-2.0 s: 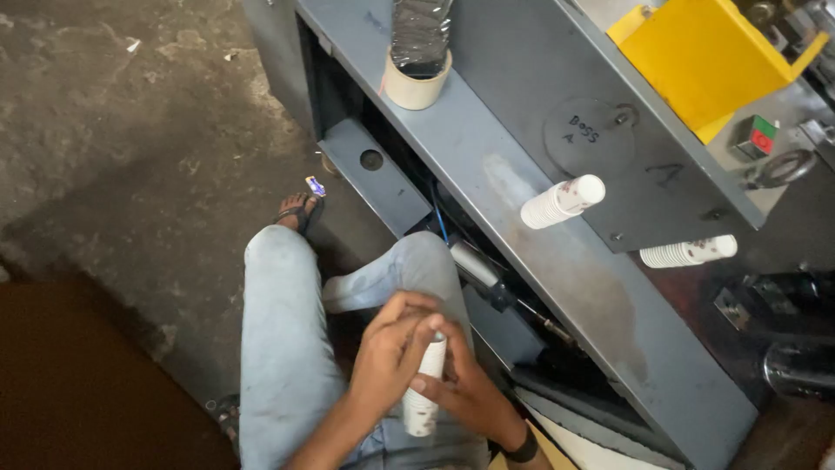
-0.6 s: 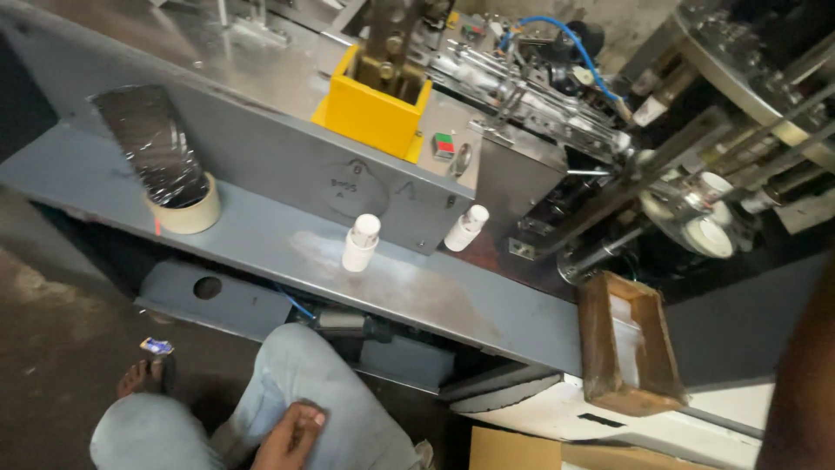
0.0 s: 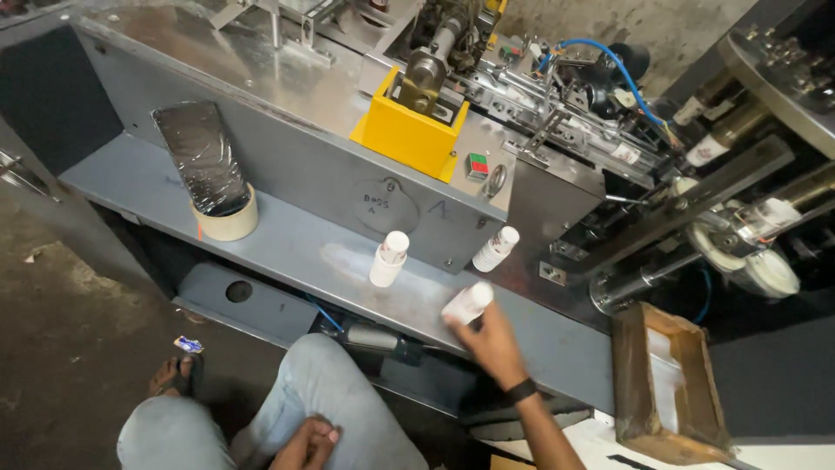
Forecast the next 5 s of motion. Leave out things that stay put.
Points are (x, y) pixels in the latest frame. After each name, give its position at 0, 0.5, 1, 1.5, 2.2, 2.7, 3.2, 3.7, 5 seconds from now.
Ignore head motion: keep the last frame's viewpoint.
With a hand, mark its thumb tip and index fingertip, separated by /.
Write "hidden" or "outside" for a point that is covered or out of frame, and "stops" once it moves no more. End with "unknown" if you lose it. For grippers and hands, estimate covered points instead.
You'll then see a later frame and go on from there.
short stack of white paper cups: (496, 249) (501, 244) (396, 373) (375, 391) (356, 388) (509, 277) (503, 256) stops
stack of white paper cups: (467, 304) (520, 220) (450, 331) (432, 341) (417, 277) stops
clear plastic sleeve: hidden hidden hidden hidden hidden hidden hidden (676, 367) (322, 424)
left hand: (334, 434)/(327, 433) (332, 433)/(322, 432) (375, 390)/(380, 375) (362, 401)/(378, 383) (360, 389)/(357, 375) (372, 403)/(394, 399) (397, 440)/(389, 435) (378, 421)/(375, 426) (295, 402)/(305, 396)
right hand: (458, 310)/(473, 288) (481, 258)/(507, 227) (443, 340)/(438, 295) (393, 381)/(397, 325) (400, 319)/(431, 280) (474, 286)/(504, 269) (579, 297)/(609, 279) (694, 362)/(698, 368) unknown

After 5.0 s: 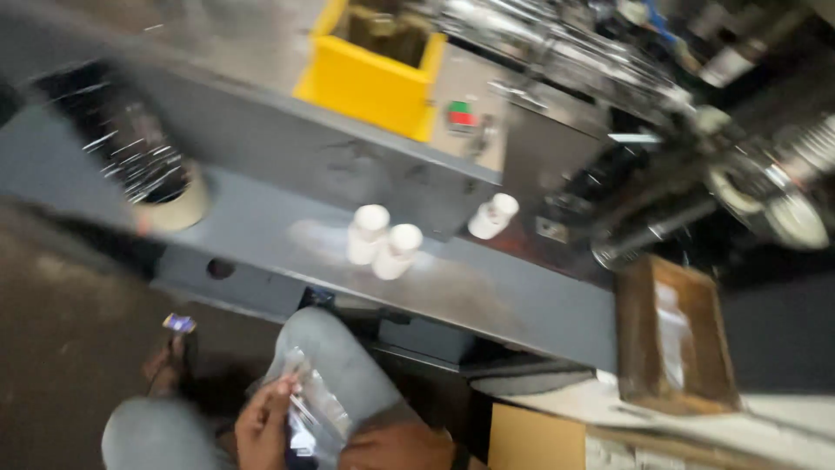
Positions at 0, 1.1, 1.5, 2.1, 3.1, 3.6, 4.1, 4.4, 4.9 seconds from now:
stack of white paper cups: (397, 251) (397, 251) (397, 251) (410, 251) (344, 428) (373, 433) hidden hidden hidden
clear plastic sleeve: (313, 407) (320, 395) (343, 381) (392, 249) (329, 412) (350, 440) hidden hidden hidden
left hand: (282, 389)/(293, 380) (328, 423)/(321, 432) (337, 425)/(340, 412) (393, 309)/(405, 282) (349, 431)/(338, 377) (325, 405)/(337, 403) (323, 408)/(316, 395) (344, 416)/(331, 406) (332, 424)/(318, 401)

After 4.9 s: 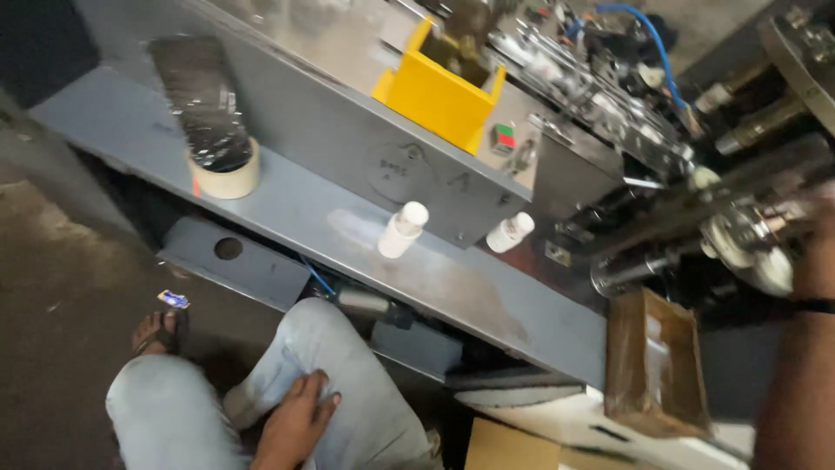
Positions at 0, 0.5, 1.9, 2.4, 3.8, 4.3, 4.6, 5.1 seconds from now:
stack of white paper cups: hidden hidden (442, 259) (426, 240) (432, 248) stops
clear plastic sleeve: hidden hidden hidden hidden hidden (665, 346) (690, 350) (325, 412)
left hand: (335, 400)/(323, 378) (324, 399)/(310, 385) (324, 404)/(309, 382) (319, 406)/(302, 381) unknown

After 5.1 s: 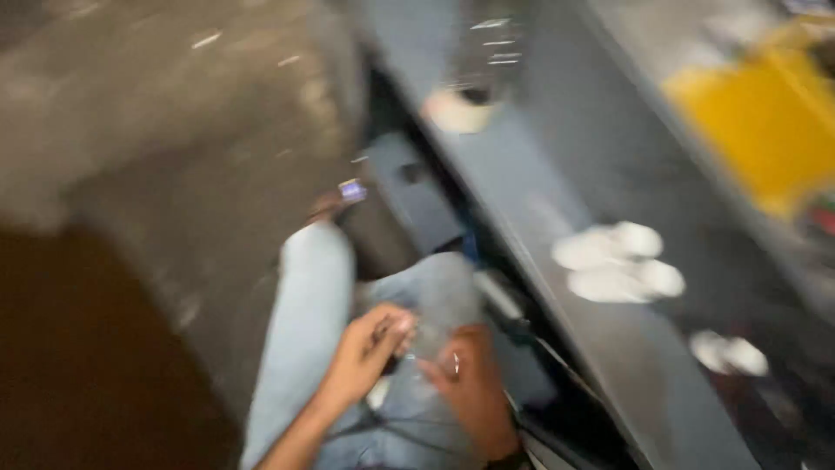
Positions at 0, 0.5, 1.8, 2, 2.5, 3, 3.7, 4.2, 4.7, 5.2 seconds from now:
stack of white paper cups: (624, 282) (624, 282) (624, 282) (624, 282) (621, 278) (576, 258) (524, 272) (410, 293) (387, 298) (392, 301)
clear plastic sleeve: (424, 342) (385, 345) (417, 387) (444, 369) (627, 214) (555, 235) (509, 172) (357, 276) (377, 306) (381, 311)
left hand: (409, 328)/(415, 329) (396, 321)/(390, 338) (411, 375)/(409, 376) (426, 370)/(434, 356) (579, 308)/(603, 295) (543, 317)/(568, 298) (505, 285)/(510, 254) (408, 307)/(405, 278) (363, 299)/(373, 286) (367, 300)/(379, 287)
right hand: (428, 365)/(449, 358) (435, 345)/(450, 329) (420, 381)/(419, 384) (449, 381)/(454, 371) (634, 289)/(643, 268) (586, 303)/(636, 268) (517, 314)/(545, 275) (413, 315)/(423, 276) (412, 301)/(405, 289) (405, 304)/(401, 297)

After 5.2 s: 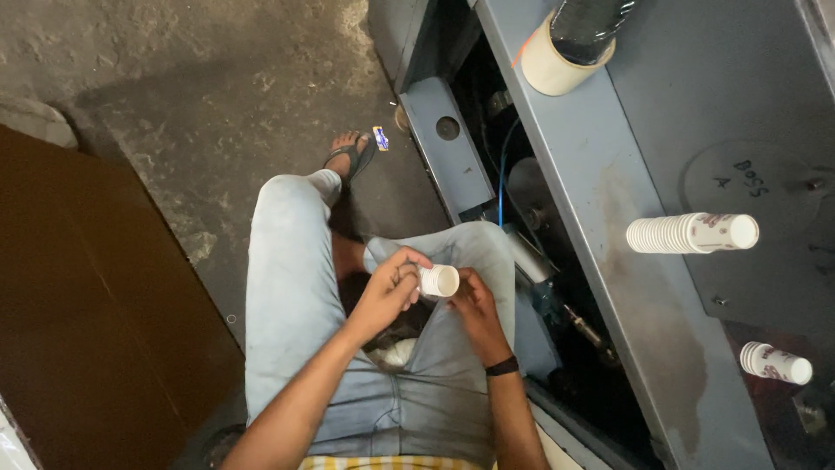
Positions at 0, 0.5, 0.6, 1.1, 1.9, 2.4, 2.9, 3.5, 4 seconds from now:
stack of white paper cups: (437, 281) (437, 281) (436, 283) (439, 291) (427, 292) (436, 280) (429, 276) (450, 282) (423, 247)
clear plastic sleeve: (425, 290) (426, 290) (426, 292) (431, 297) (432, 287) (458, 260) (448, 254) (454, 281) (421, 253)
left hand: (414, 278)/(429, 267) (414, 277)/(428, 264) (414, 275)/(428, 266) (421, 282)/(432, 273) (428, 293)/(417, 267) (421, 296)/(413, 270) (420, 280)/(425, 261) (414, 298)/(402, 287) (407, 260)/(393, 271)
right hand: (450, 286)/(444, 278) (450, 290)/(447, 283) (451, 291)/(448, 285) (457, 293)/(450, 292) (450, 290)/(449, 292) (433, 305)/(440, 299) (425, 295)/(442, 286) (405, 322)/(411, 315) (396, 315)/(406, 299)

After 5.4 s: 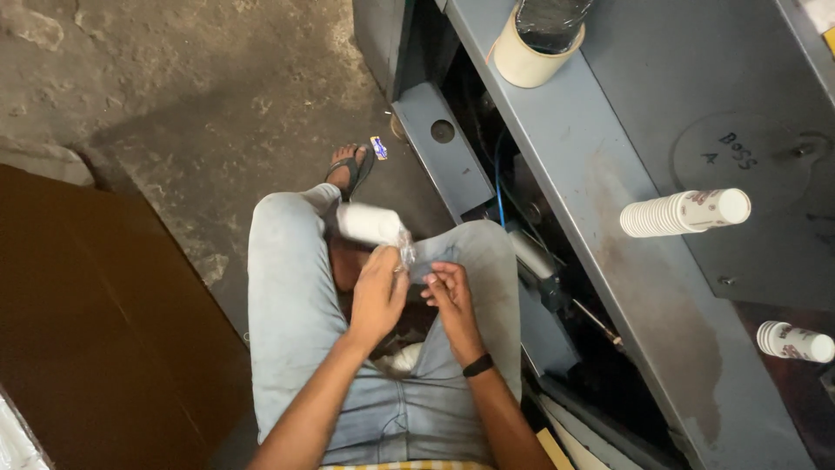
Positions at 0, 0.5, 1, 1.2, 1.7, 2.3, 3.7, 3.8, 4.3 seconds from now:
stack of white paper cups: (370, 225) (395, 238) (420, 252) (409, 261) (412, 267) (403, 280) (407, 258) (411, 259) (408, 265)
clear plastic sleeve: (386, 235) (414, 275) (418, 266) (414, 269) (416, 270) (412, 275) (423, 264) (427, 262) (419, 264)
left hand: (402, 271)/(396, 263) (415, 278)/(409, 276) (401, 270)/(392, 262) (397, 267)/(389, 261) (398, 266)/(392, 255) (395, 267)/(389, 255) (422, 276)/(415, 268) (427, 280)/(422, 274) (420, 276)/(413, 271)

